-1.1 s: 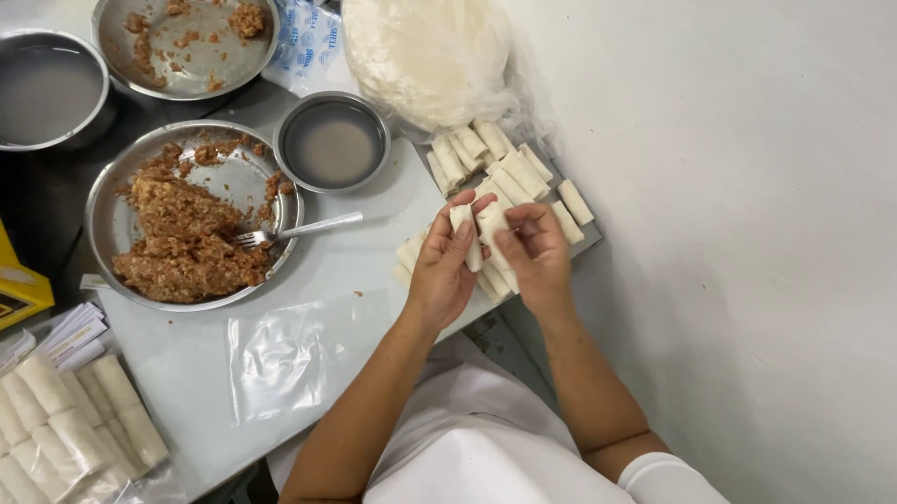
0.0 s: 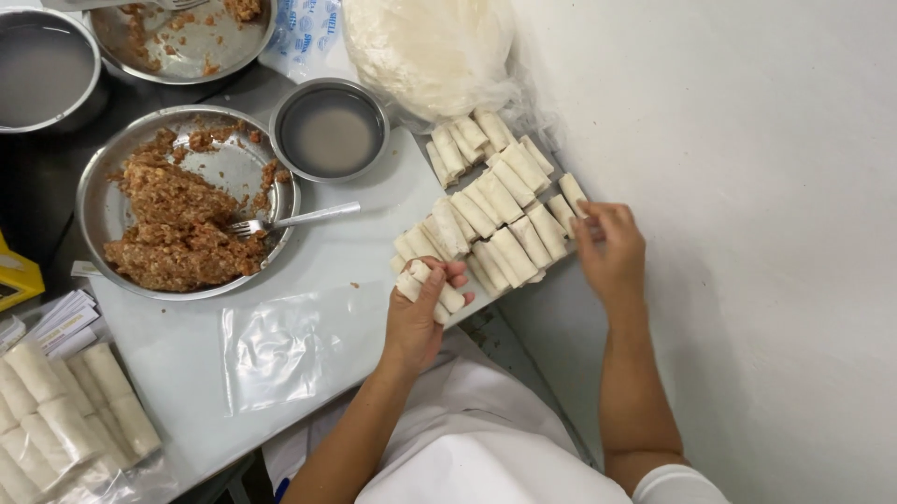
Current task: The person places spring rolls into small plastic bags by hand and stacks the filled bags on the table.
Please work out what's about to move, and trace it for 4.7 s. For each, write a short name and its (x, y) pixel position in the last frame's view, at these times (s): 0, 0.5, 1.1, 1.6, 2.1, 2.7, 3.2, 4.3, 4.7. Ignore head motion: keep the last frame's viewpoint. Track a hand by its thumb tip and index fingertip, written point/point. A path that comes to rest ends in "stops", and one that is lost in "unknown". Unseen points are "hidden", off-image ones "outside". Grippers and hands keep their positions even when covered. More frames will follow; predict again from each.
bunch of spring rolls: (429, 290) (470, 289) (459, 298) (439, 297) (412, 304) (377, 326) (368, 323) (355, 322) (396, 302)
white spring roll: (563, 216) (555, 236) (476, 289) hidden hidden hidden hidden hidden hidden
white spring roll: (495, 130) (495, 130) (495, 130) (495, 130) (495, 130) (490, 117) (487, 106) (506, 108) (446, 259)
left hand: (446, 269)/(449, 263) (504, 277)/(499, 250) (488, 288)/(482, 257) (464, 291)/(457, 259) (436, 298)/(428, 266) (399, 319)/(392, 283) (391, 316)/(383, 281) (377, 316)/(370, 282) (417, 297)/(408, 264)
right hand: (564, 227)/(570, 210) (565, 243)/(566, 226) (494, 291)/(489, 277) (579, 202)/(582, 189) (534, 162)/(533, 158) (463, 126)/(477, 117) (486, 115)/(488, 92) (499, 113)/(510, 98) (455, 258)/(446, 225)

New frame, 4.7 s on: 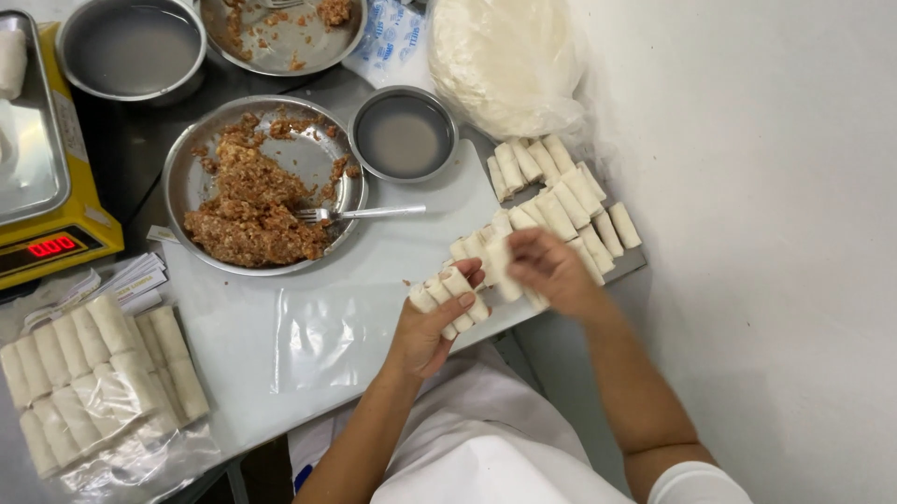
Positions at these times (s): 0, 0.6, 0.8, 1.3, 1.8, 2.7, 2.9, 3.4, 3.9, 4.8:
bunch of spring rolls: (448, 301) (439, 321) (445, 322) (448, 326) (478, 333) (441, 358) (444, 353) (421, 360) (400, 325) (414, 328)
small clear plastic bag: (338, 337) (338, 337) (338, 337) (338, 337) (338, 337) (330, 328) (340, 335) (337, 350) (393, 329) (446, 335)
white spring roll: (502, 266) (472, 303) (467, 308) (471, 310) hidden hidden hidden hidden hidden hidden
left hand: (470, 298)/(463, 266) (465, 315)/(458, 280) (470, 322)/(462, 276) (471, 333)/(465, 294) (461, 363)/(440, 289) (405, 344)/(411, 342) (405, 364)/(409, 362) (410, 374)/(417, 365) (444, 387)/(457, 387) (437, 415)/(400, 392)
right hand: (512, 266)/(507, 234) (484, 301)/(471, 278) (472, 329)/(466, 288) (466, 336)/(470, 285) (476, 364)/(506, 287) (439, 386)/(440, 328) (442, 386)/(435, 329) (412, 393)/(401, 350) (407, 351)/(407, 295) (423, 360)/(428, 259)

